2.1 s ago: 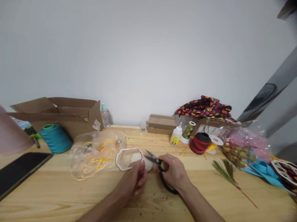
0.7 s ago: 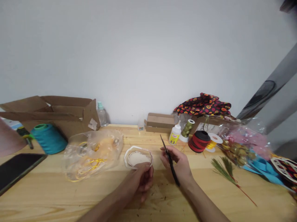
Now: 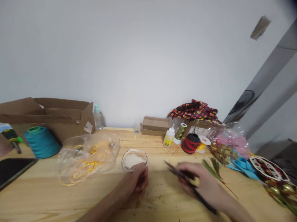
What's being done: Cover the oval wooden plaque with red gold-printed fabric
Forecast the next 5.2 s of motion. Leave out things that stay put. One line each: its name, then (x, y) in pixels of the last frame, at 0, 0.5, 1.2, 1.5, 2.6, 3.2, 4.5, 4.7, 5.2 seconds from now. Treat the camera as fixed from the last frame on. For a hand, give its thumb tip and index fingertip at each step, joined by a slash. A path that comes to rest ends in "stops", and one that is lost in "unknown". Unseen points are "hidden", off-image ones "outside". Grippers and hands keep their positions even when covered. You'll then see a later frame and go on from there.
black-handled scissors: (188, 180) (222, 205) (156, 168) (157, 170) (160, 168) (161, 166) (167, 164) (165, 164) (159, 172)
thin oval wooden frame: (135, 161) (134, 161) (130, 161) (130, 161) (126, 160) (132, 159) (138, 161) (134, 156) (129, 154)
left hand: (146, 164)/(145, 177) (146, 165)/(144, 178) (144, 163)/(143, 174) (143, 164)/(143, 181) (140, 162)/(140, 177) (143, 165)/(142, 180) (151, 171)/(150, 180) (146, 163)/(144, 175) (140, 159)/(140, 169)
right hand: (182, 184)/(180, 180) (210, 212)/(210, 210) (156, 174)/(152, 165) (156, 173)/(152, 165) (156, 170)/(155, 164) (157, 169)/(156, 162) (160, 164)/(158, 158) (159, 166)/(159, 158) (159, 175)/(155, 169)

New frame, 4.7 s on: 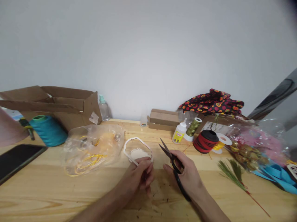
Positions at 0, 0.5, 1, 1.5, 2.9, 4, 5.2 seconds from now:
black-handled scissors: (174, 163) (166, 171) (166, 169) (165, 169) (168, 167) (165, 169) (165, 169)
thin oval wooden frame: (138, 152) (133, 150) (133, 151) stops
left hand: (152, 161)/(149, 174) (145, 155)/(145, 167) (150, 157)/(146, 177) (149, 160)/(144, 183) (148, 160)/(144, 181) (148, 159)/(145, 177) (148, 156)/(146, 179)
right hand: (166, 165)/(166, 155) (167, 174)/(162, 167) (166, 173)/(161, 165) (165, 171)/(160, 165) (165, 169)/(163, 163) (166, 173)/(160, 167) (166, 172)/(161, 167)

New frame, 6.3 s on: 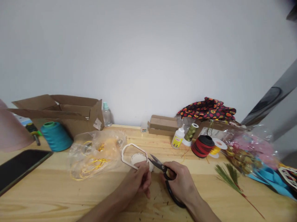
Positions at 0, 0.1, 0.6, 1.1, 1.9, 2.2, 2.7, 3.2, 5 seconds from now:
black-handled scissors: (166, 171) (165, 172) (165, 173) (165, 172) (165, 172) (164, 172) (171, 162) (147, 162) hidden
left hand: (149, 162)/(147, 183) (148, 162)/(147, 181) (148, 162)/(146, 181) (148, 161)/(147, 180) (148, 162)/(146, 184) (150, 162)/(147, 185) (152, 162)/(149, 184) (149, 161)/(152, 171) (148, 171)/(147, 184)
right hand: (164, 172)/(161, 168) (165, 173)/(160, 169) (166, 176)/(160, 171) (165, 175)/(161, 171) (165, 175)/(160, 170) (164, 172)/(161, 168) (165, 162)/(164, 158) (153, 164)/(142, 157) unknown

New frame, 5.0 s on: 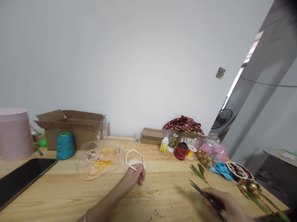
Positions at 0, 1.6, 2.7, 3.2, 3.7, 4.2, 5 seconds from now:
black-handled scissors: hidden (171, 184) (144, 163) (150, 161) (152, 157) (153, 158) (156, 158)
thin oval wooden frame: (134, 160) (146, 169) (134, 165) (142, 159) (144, 153) (144, 153) (138, 151)
left hand: (145, 167)/(143, 176) (148, 187)/(142, 199) (33, 175)/(15, 163) (119, 163)/(120, 154) (148, 158)/(150, 160) (146, 163)/(147, 163) (144, 154)/(146, 158)

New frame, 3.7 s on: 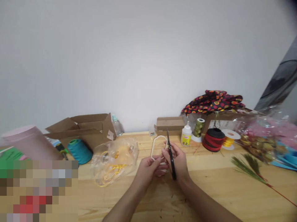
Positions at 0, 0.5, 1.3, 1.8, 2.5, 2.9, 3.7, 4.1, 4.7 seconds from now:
black-handled scissors: (171, 155) (171, 157) (176, 156) (177, 161) (176, 162) (176, 161) (174, 161) (177, 157) (174, 161)
thin oval wooden frame: (159, 151) (158, 151) (151, 149) (148, 150) (148, 152) (147, 153) (147, 154) (149, 155) (160, 158)
left hand: (164, 157)/(169, 158) (164, 164)/(165, 163) (159, 153)/(163, 157) (159, 153)/(162, 158) (162, 156)/(163, 164) (159, 155)/(161, 159) (159, 154)/(161, 158) (164, 158)/(166, 164) (169, 161)/(175, 169)
right hand: (161, 149)/(164, 143) (160, 152)/(163, 143) (172, 161)/(171, 150) (174, 165)/(173, 157) (172, 162)/(173, 156) (172, 165)/(172, 158) (171, 164)/(171, 158) (173, 158)/(174, 153) (171, 161)/(166, 155)

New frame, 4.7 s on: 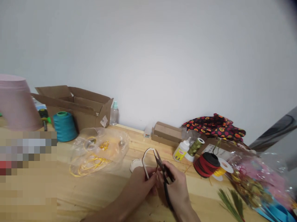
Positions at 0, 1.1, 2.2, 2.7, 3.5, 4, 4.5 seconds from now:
black-handled scissors: (164, 173) (169, 175) hidden (175, 193) (164, 172) stops
thin oval wooden frame: (151, 164) (148, 163) (149, 162) (142, 156) stops
left hand: (160, 171)/(163, 183) (159, 174)/(157, 189) (156, 177)/(160, 176) (153, 166)/(153, 170) (153, 162)/(153, 170) (153, 166)/(151, 174) (152, 163)/(149, 173)

